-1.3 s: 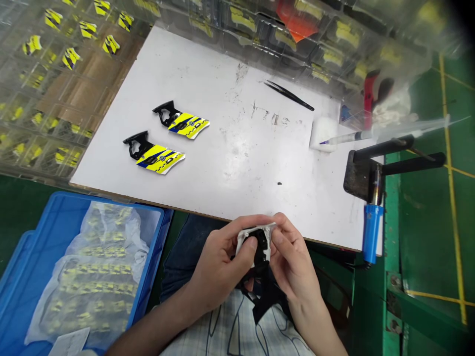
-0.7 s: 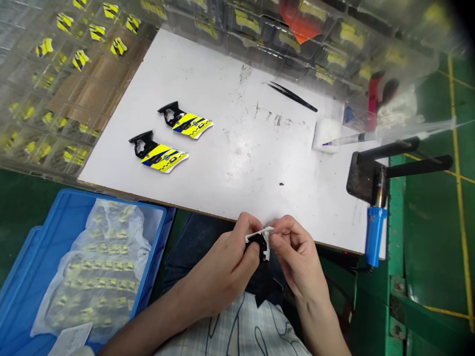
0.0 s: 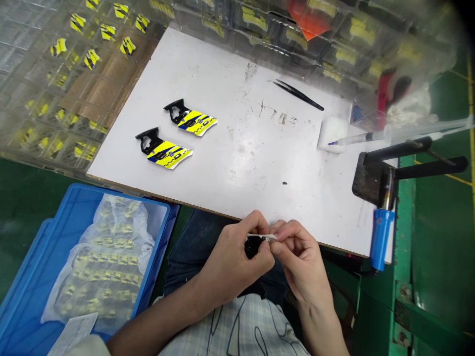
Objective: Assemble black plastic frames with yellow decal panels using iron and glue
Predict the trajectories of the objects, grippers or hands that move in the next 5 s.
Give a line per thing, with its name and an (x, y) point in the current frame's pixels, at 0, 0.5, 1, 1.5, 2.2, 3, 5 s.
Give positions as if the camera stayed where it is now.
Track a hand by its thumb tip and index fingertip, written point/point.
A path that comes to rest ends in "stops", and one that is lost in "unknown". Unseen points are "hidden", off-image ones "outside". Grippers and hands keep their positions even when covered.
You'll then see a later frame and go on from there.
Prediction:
black plastic frame with yellow decal panel: (258, 244) (255, 244) (258, 234) (257, 236) (257, 238) (276, 238) (248, 176)
left hand: (263, 244)/(264, 249) (265, 244)/(264, 248) (264, 227)/(264, 226) (261, 229)/(262, 234) (259, 233)/(261, 239) (278, 246)/(279, 218) unknown
right hand: (268, 240)/(275, 242) (269, 240)/(271, 240) (265, 248)/(267, 251) (269, 252)/(271, 261) (269, 255)/(270, 264) (289, 249)/(286, 248) (252, 197)/(276, 170)

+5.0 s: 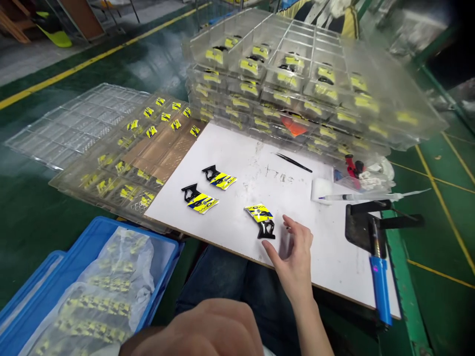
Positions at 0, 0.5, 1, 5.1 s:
black plastic frame with yellow decal panel: (261, 221) (261, 221) (263, 217) (415, 46)
right hand: (266, 238)/(283, 217) (313, 241)/(313, 230) (315, 242)/(307, 236) (381, 63)/(385, 61)

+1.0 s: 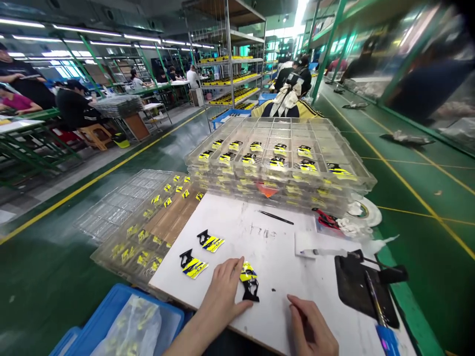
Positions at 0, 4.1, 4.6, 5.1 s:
black plastic frame with yellow decal panel: (249, 281) (324, 141) (314, 145) (314, 145)
right hand: (294, 310)/(287, 302) (324, 138)/(327, 135) (320, 138)/(324, 137) (233, 175)/(236, 176)

